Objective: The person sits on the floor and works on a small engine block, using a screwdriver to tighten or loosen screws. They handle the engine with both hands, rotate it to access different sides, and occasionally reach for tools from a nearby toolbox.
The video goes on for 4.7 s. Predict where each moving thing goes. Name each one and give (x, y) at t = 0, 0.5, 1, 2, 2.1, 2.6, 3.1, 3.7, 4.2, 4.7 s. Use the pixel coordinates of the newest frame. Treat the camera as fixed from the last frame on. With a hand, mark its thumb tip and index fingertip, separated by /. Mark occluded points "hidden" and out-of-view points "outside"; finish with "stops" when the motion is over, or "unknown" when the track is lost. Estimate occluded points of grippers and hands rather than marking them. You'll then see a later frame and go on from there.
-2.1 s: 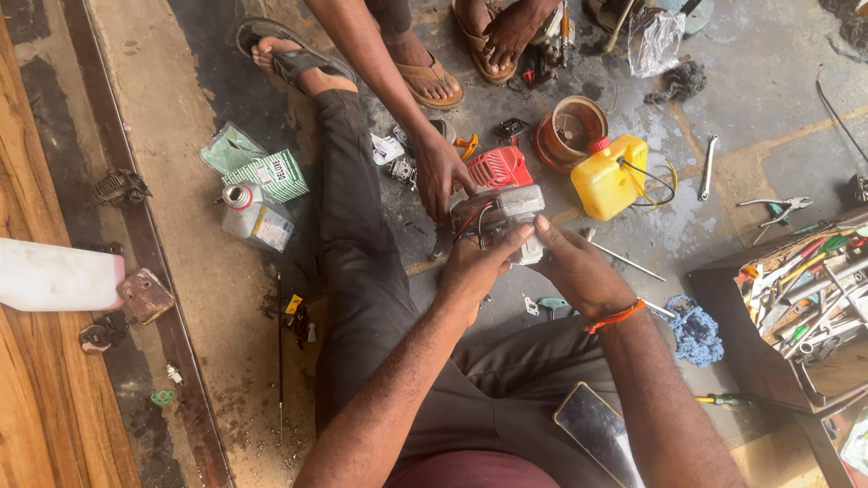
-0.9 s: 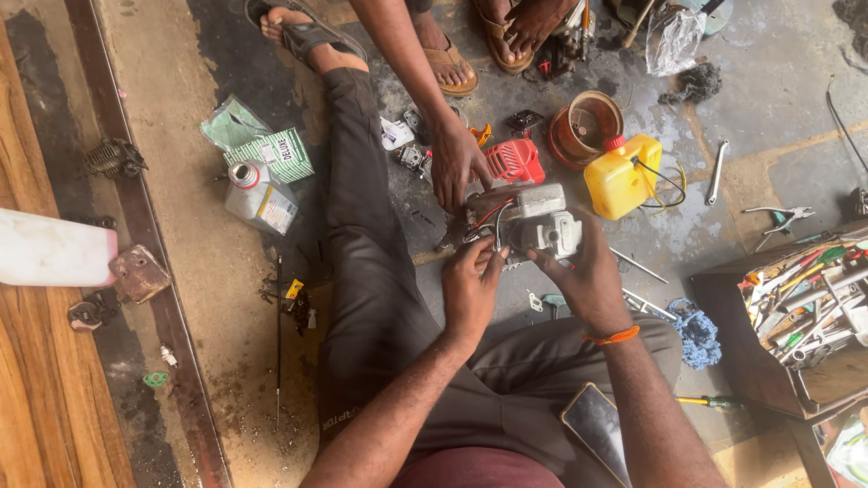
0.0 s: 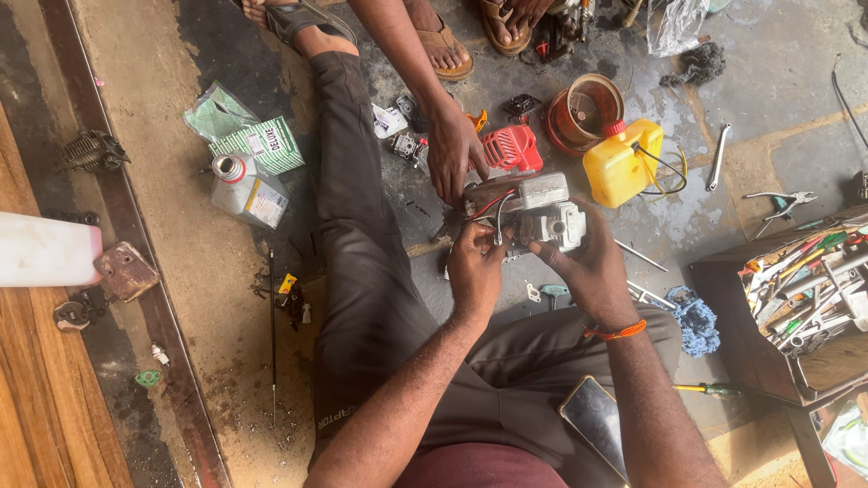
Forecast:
left hand: (510, 234)/(495, 236) (510, 231)/(502, 238) (514, 229)/(504, 233) (510, 231)/(503, 237) (505, 234)/(502, 236) (500, 237)/(502, 237) (502, 236)/(503, 234) (503, 241)/(500, 240) (502, 242)/(503, 232) (484, 251)/(464, 231)
right hand: (531, 249)/(567, 202) (534, 248)/(570, 202) (531, 249)/(568, 201) (518, 248)/(573, 197) (518, 246)/(571, 199) (518, 243)/(568, 205) (514, 246)/(566, 208) (511, 250)/(567, 203) (513, 255)/(567, 207) (510, 266)/(570, 180)

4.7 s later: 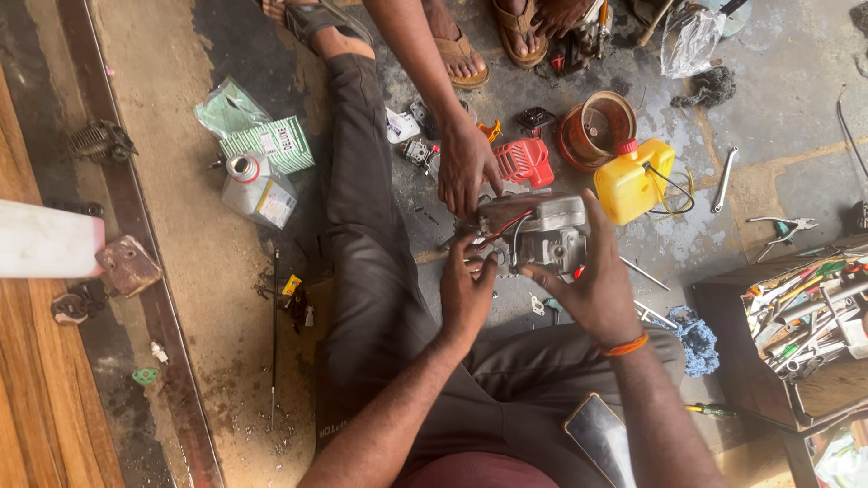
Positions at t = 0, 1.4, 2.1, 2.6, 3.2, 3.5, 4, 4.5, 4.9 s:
small grey metal engine block: (534, 232) (535, 212) (530, 183) stops
left hand: (493, 257)/(475, 235) (513, 218)/(519, 219) (514, 210)/(522, 210) (516, 204)/(540, 223) (522, 206)/(542, 224) stops
right hand: (524, 276)/(593, 195) (522, 204)/(544, 174) (520, 175)/(573, 114) (521, 184)/(582, 134) (526, 181)/(585, 147) (525, 183)/(576, 125) (529, 183)/(573, 127) (530, 183)/(586, 147) (527, 184)/(582, 139)

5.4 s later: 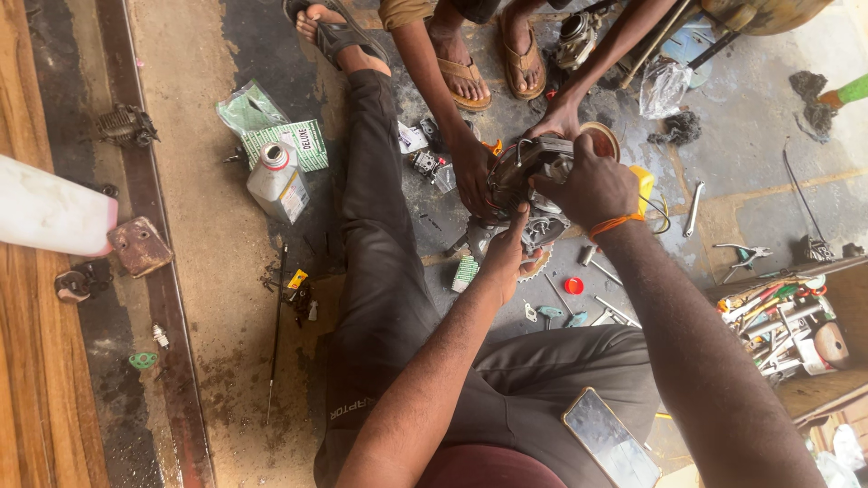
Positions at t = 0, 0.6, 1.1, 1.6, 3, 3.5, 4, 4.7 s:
small grey metal engine block: (528, 190) (527, 188) (528, 188) (528, 194) (564, 217) (569, 315) (559, 333) (555, 322)
left hand: (524, 207)/(536, 231) (523, 208)/(537, 233) (505, 205)/(533, 230) (518, 199)/(541, 214) (532, 228)/(558, 244) (557, 330)/(538, 330) (534, 346)/(539, 326) (551, 353)/(534, 307)
right hand: (531, 188)/(581, 147) (530, 190)/(574, 140) (532, 186)/(575, 152) (527, 193)/(570, 156) (557, 246)/(626, 213) (641, 314)/(619, 266) (618, 340)/(600, 289) (625, 354)/(601, 331)

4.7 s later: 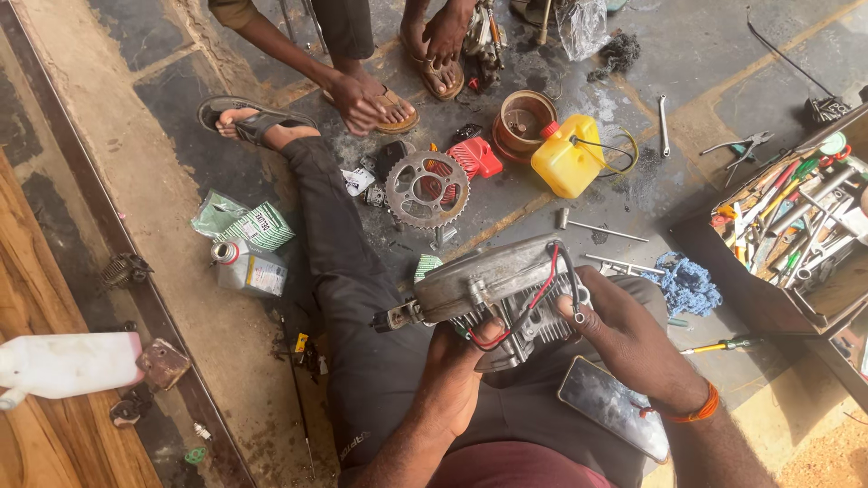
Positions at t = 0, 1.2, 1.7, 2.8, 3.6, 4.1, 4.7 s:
small grey metal engine block: (499, 298) (502, 298) (498, 292) (492, 289) (494, 288) (490, 288) (476, 280)
left hand: (492, 328)/(487, 290) (488, 333)/(485, 290) (486, 327)/(484, 286) (481, 319)/(474, 284) (488, 322)/(483, 284) (486, 323)/(478, 284) (436, 300)/(488, 293)
right hand: (561, 303)/(551, 288) (553, 319)/(571, 277) (547, 314)/(561, 274) (531, 308)/(560, 265) (537, 305)/(553, 264) (532, 307)/(555, 259) (534, 311)/(563, 255)

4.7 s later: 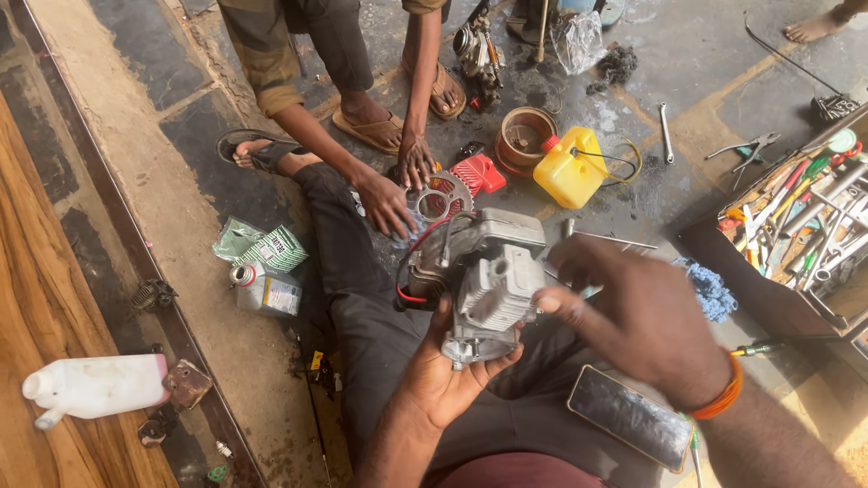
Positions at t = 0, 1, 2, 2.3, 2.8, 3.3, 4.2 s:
small grey metal engine block: (481, 282) (494, 315) (490, 309) (495, 290) (507, 306) (521, 331) (505, 295)
left hand: (442, 303)/(494, 295) (480, 320)/(549, 405) (485, 307)/(570, 379) (460, 305)/(519, 296) (503, 332)/(520, 304) (518, 359)/(528, 325) (474, 319)/(492, 301)
right hand: (533, 306)/(561, 253) (463, 248)/(469, 244) (461, 275)/(463, 241) (540, 268)/(492, 228) (572, 275)/(522, 246) (665, 297)/(540, 279) (572, 287)/(546, 275)

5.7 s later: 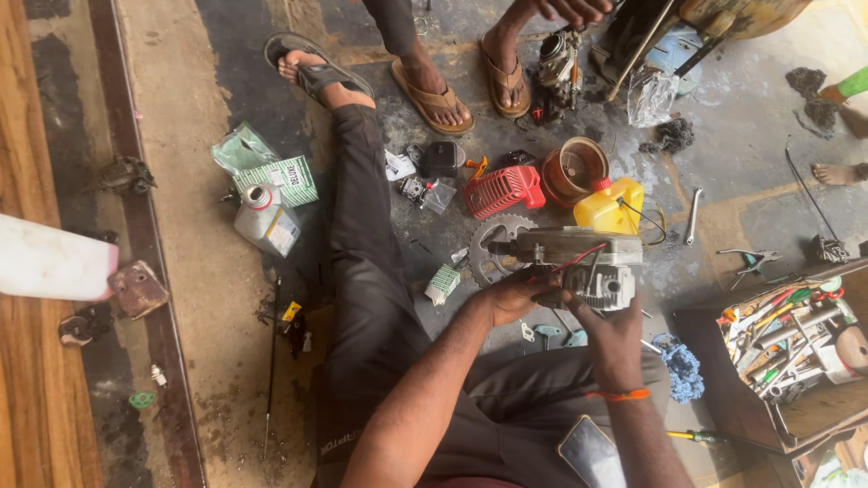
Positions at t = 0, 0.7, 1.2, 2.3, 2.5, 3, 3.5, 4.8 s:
small grey metal engine block: (580, 264) (552, 247) (552, 253) (545, 250) (544, 248) (544, 245) stops
left hand: (555, 281)/(572, 278) (532, 261)/(542, 263) (486, 255)/(476, 238) (525, 294)/(525, 204) (531, 297)/(523, 208) (518, 282)/(520, 204) (515, 278)/(507, 199) (515, 277)/(514, 200)
right hand: (565, 296)/(594, 270) (536, 270)/(579, 255) (536, 278)/(580, 259) (537, 283)/(577, 270) (536, 285)/(574, 263) (541, 289)/(581, 258) (540, 289)/(583, 256) (539, 289)/(585, 253)

